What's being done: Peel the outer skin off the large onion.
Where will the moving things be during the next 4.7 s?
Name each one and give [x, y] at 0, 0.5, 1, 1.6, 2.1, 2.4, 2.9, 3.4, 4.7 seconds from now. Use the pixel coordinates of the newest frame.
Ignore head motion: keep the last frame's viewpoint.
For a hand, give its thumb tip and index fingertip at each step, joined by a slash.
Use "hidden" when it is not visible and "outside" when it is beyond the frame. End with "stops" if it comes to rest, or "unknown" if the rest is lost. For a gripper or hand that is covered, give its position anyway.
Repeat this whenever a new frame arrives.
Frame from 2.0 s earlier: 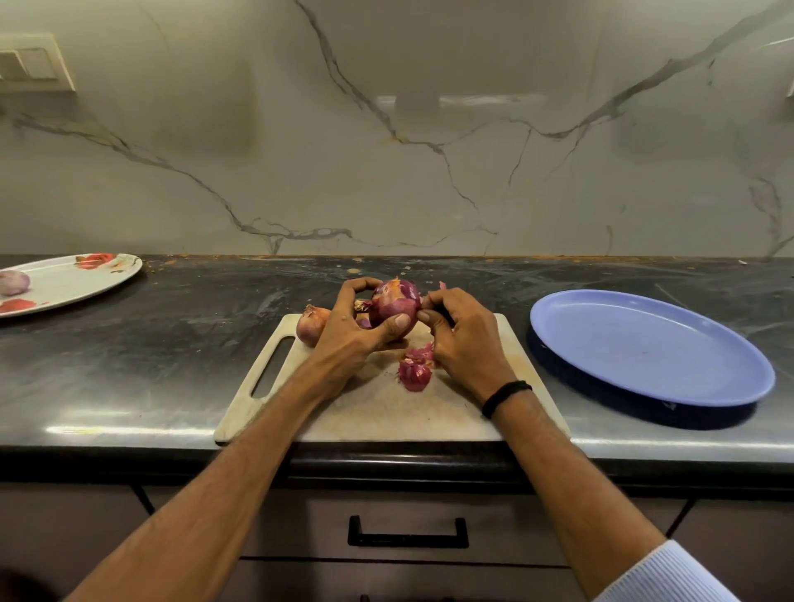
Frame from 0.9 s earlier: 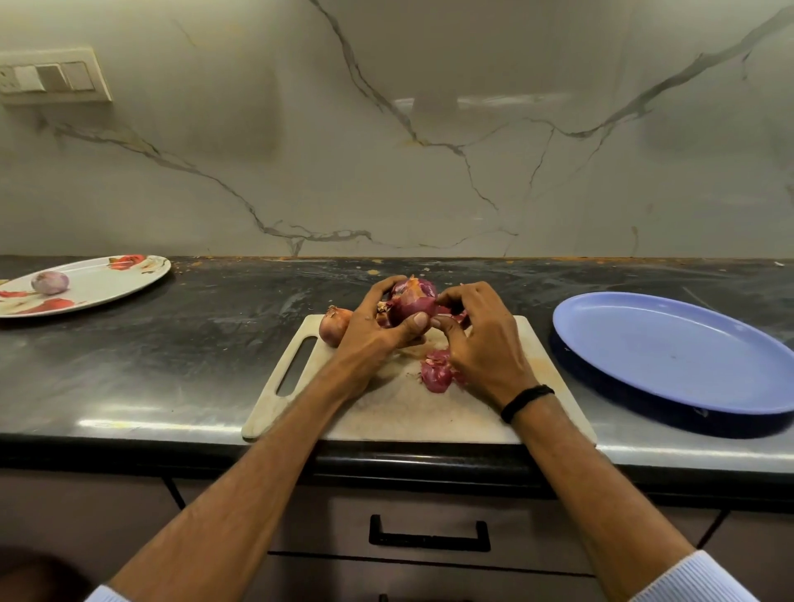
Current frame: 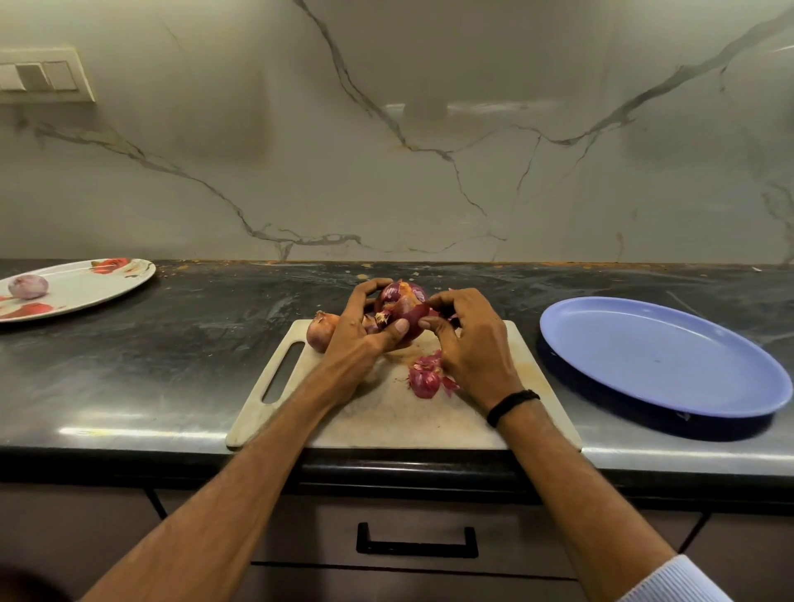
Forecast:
large red onion: [403, 309] [402, 309] [403, 310] [402, 312] [403, 310] [394, 307] [402, 308] [411, 313] [423, 327]
left hand: [408, 328]/[392, 282] [410, 327]/[392, 283] [409, 329]/[389, 282] [413, 334]/[393, 284] [417, 329]/[395, 281] [416, 329]/[380, 277] [417, 342]/[402, 278] [416, 346]/[408, 277] [417, 357]/[427, 296]
right hand: [430, 317]/[431, 308] [432, 317]/[432, 310] [433, 318]/[428, 318] [434, 318]/[430, 310] [435, 321]/[437, 323] [462, 308]/[464, 304] [432, 312]/[438, 298] [430, 309]/[436, 290] [465, 309]/[451, 313]

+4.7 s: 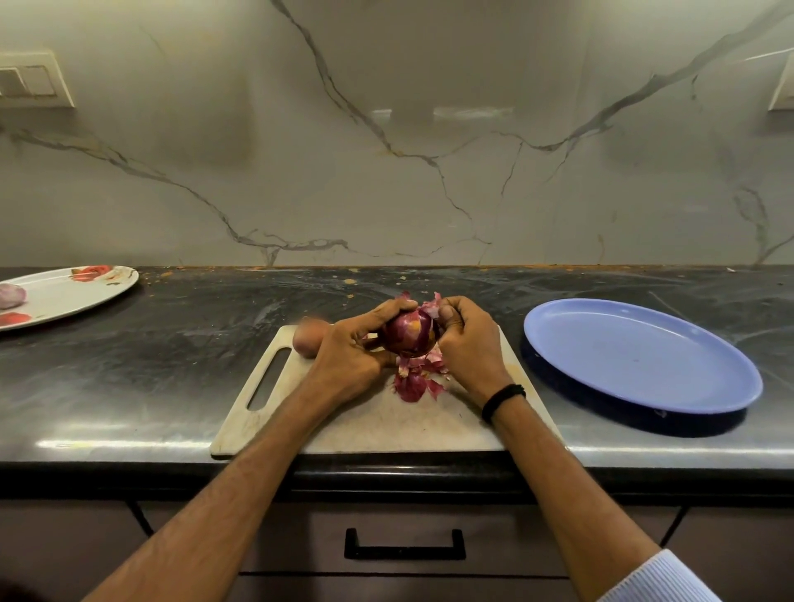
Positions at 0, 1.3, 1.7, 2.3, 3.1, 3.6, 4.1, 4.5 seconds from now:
large red onion: [408, 330] [393, 321] [392, 321] [388, 318] [393, 326] [385, 316] [392, 322] [390, 322]
right hand: [450, 312]/[435, 316] [385, 357]/[411, 301] [384, 353]/[412, 301] [388, 348]/[414, 329] [427, 314]/[422, 309] [446, 319]/[431, 314] [388, 358]/[413, 300] [383, 359]/[411, 303]

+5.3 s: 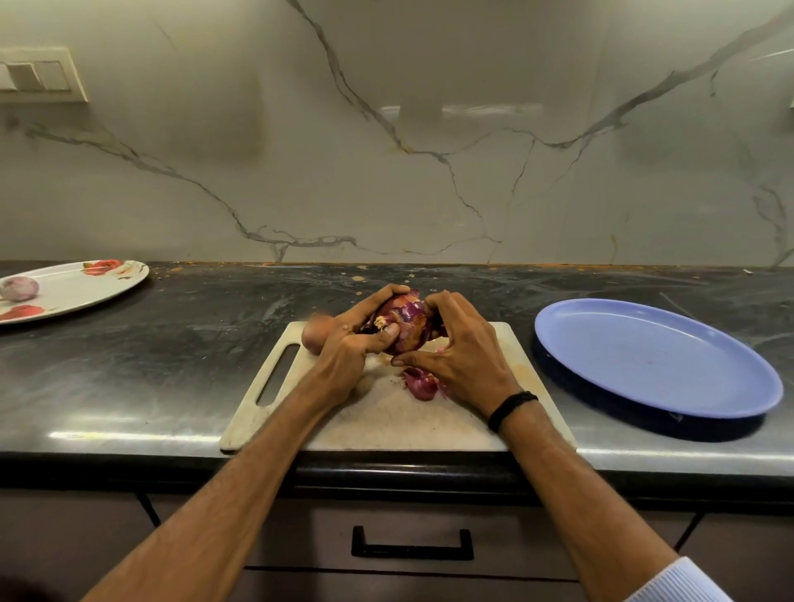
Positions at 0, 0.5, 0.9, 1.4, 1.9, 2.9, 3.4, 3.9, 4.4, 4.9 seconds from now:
large red onion: [403, 323] [400, 325] [396, 316] [402, 323] [386, 308] [407, 327] [400, 319] [388, 310] [393, 317] [396, 317]
left hand: [397, 330]/[406, 291] [395, 330]/[406, 294] [389, 321]/[393, 284] [392, 326]/[400, 291] [374, 310]/[375, 283] [405, 334]/[409, 293] [399, 320]/[397, 285] [383, 307]/[383, 283] [405, 321]/[394, 287] [424, 338]/[394, 284]
right hand: [393, 357]/[417, 313] [395, 356]/[420, 327] [419, 317]/[425, 298] [439, 311]/[427, 306] [455, 308]/[446, 306] [437, 312]/[431, 310] [439, 316]/[435, 324] [435, 326]/[438, 286] [424, 321]/[417, 308] [421, 311]/[424, 306]

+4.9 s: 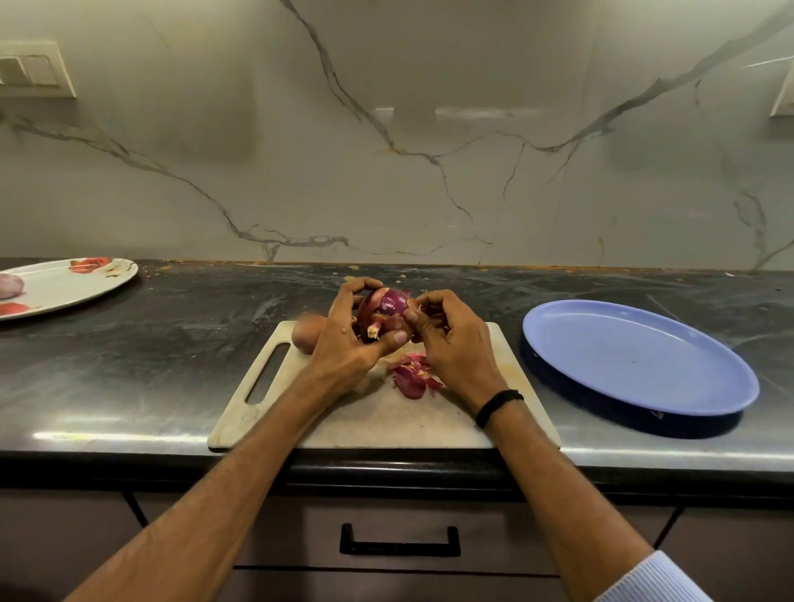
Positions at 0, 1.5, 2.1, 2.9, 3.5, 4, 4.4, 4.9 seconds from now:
left hand: [413, 338]/[384, 284] [374, 307]/[382, 289] [386, 315]/[397, 301] [398, 320]/[372, 277] [398, 327]/[381, 281] stops
right hand: [410, 311]/[413, 305] [421, 301]/[408, 311] [433, 313]/[427, 325] [394, 345]/[405, 294] [410, 334]/[403, 307] [412, 333]/[410, 304] [411, 332]/[408, 303] [412, 331]/[408, 321]

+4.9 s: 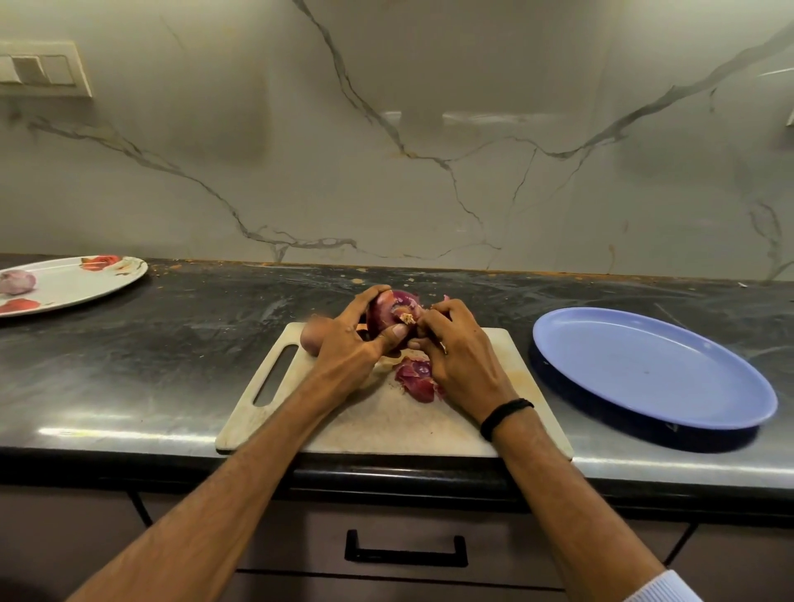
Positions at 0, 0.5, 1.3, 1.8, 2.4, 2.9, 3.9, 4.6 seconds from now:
large red onion: [395, 318] [396, 316] [399, 317] [387, 312] [402, 326] [402, 329] [389, 268] [390, 288]
left hand: [406, 331]/[388, 285] [402, 330]/[387, 284] [408, 331]/[392, 287] [388, 315]/[379, 295] [401, 334]/[397, 294] [402, 332]/[396, 298] [372, 263]/[392, 265] [373, 275]/[394, 281]
right hand: [422, 335]/[419, 325] [421, 337]/[421, 327] [405, 341]/[423, 301] [412, 327]/[428, 344] [432, 317]/[428, 309] [443, 326]/[426, 327] [488, 322]/[472, 307] [416, 304]/[421, 308]

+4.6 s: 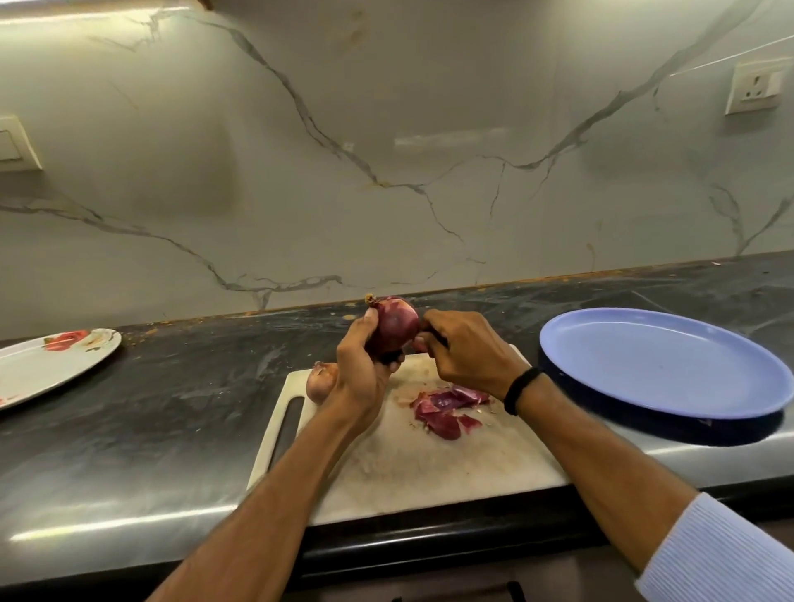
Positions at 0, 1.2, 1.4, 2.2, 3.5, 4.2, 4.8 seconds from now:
large red onion: [392, 324] [407, 327] [408, 329] [408, 326] [402, 312] [405, 322] [409, 328]
left hand: [374, 314]/[396, 317] [410, 331]/[391, 305] [413, 332]/[391, 308] [407, 331]/[390, 305] [403, 322]/[380, 290] [410, 328]/[389, 292] [404, 334]/[389, 301]
right hand: [421, 336]/[427, 340] [408, 354]/[430, 314] [409, 354]/[433, 322] [410, 352]/[432, 328] [422, 332]/[439, 329] [443, 317]/[435, 306] [442, 328]/[432, 319]

